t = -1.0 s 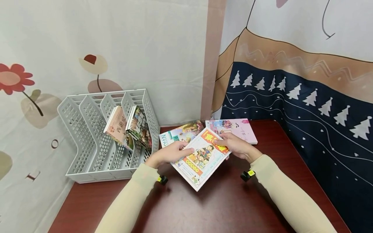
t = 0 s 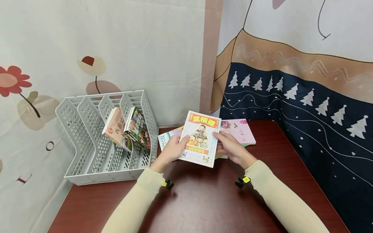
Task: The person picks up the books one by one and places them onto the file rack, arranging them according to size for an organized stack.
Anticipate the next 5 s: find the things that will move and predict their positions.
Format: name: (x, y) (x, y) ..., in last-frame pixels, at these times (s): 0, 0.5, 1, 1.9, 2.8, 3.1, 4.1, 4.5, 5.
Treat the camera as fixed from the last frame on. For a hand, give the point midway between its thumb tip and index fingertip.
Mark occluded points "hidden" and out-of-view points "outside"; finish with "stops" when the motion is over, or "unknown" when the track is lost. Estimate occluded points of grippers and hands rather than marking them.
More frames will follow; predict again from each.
white book with red and yellow title: (200, 138) (195, 135) (197, 141) (187, 141) (131, 136) (116, 139) (85, 125) (102, 120) (119, 127)
left hand: (186, 136) (182, 134) (175, 129) (167, 132) (107, 136) (90, 140) (57, 125) (78, 116) (103, 121)
right hand: (207, 134) (198, 139) (202, 143) (198, 140) (153, 161) (145, 161) stops

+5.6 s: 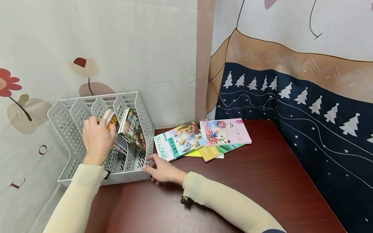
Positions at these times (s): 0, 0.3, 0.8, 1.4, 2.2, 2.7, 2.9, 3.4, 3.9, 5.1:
teal and white JINGDIAN book: (180, 141) (180, 141) (180, 141) (180, 141) (180, 141) (179, 141) (180, 141) (185, 142) (191, 134) (192, 149)
left hand: (103, 125) (103, 119) (135, 135) (170, 148) (169, 147) (164, 147) (164, 146) (165, 146) (159, 136) (165, 138)
right hand: (138, 164) (139, 164) (154, 166) (188, 148) (197, 134) (195, 133) (195, 133) (196, 132) (207, 126) (200, 136)

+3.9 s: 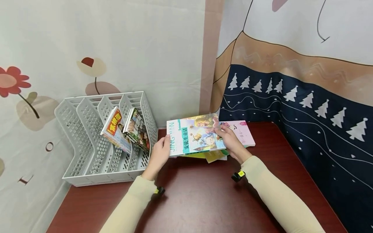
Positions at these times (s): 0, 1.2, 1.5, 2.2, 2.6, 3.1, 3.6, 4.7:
teal and white JINGDIAN book: (195, 135) (197, 150) (195, 144) (187, 143) (185, 144) (183, 144) (172, 139) (124, 143)
left hand: (163, 136) (169, 138) (162, 130) (169, 128) (169, 130) (167, 128) (159, 125) (108, 135)
right hand: (211, 127) (204, 137) (204, 134) (198, 142) (197, 144) (195, 144) (192, 151) (152, 161)

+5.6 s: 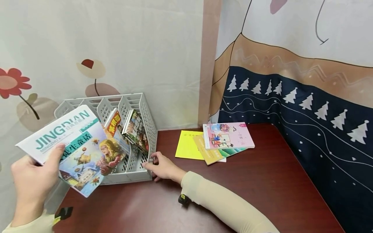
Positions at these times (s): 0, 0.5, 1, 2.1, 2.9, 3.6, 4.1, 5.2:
teal and white JINGDIAN book: (75, 148) (44, 142) (45, 136) (75, 139) (80, 139) stops
left hand: (55, 144) (8, 139) (19, 131) (70, 137) (75, 143) (68, 127) (116, 136) (199, 142)
right hand: (141, 161) (140, 162) (141, 161) (141, 162) (141, 163) (149, 165) (172, 161) (229, 130)

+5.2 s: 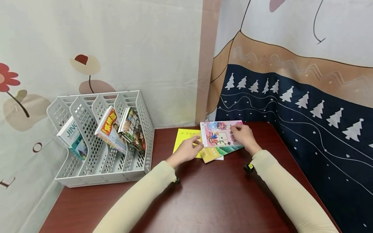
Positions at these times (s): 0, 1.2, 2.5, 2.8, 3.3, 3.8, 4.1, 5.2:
pink illustrated book: (224, 134) (225, 134) (215, 137) (208, 141) (198, 146) (199, 149) (202, 156) (195, 143)
left hand: (197, 141) (198, 131) (186, 135) (179, 138) (168, 142) (169, 140) (179, 147) (175, 143)
right hand: (227, 128) (242, 128) (229, 128) (222, 130) (212, 133) (211, 133) stops

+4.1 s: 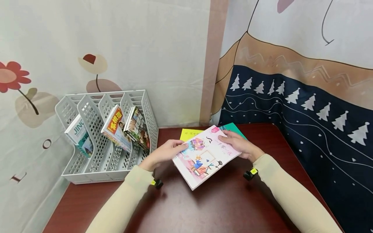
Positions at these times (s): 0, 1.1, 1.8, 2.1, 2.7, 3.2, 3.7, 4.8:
pink illustrated book: (206, 156) (200, 143) (197, 137) (197, 134) (198, 142) (195, 146) (188, 146) (130, 140)
left hand: (183, 147) (180, 142) (180, 142) (180, 140) (172, 126) (176, 129) (169, 127) (107, 128)
right hand: (214, 134) (213, 131) (204, 136) (204, 134) (204, 137) (202, 139) (198, 142) (167, 161)

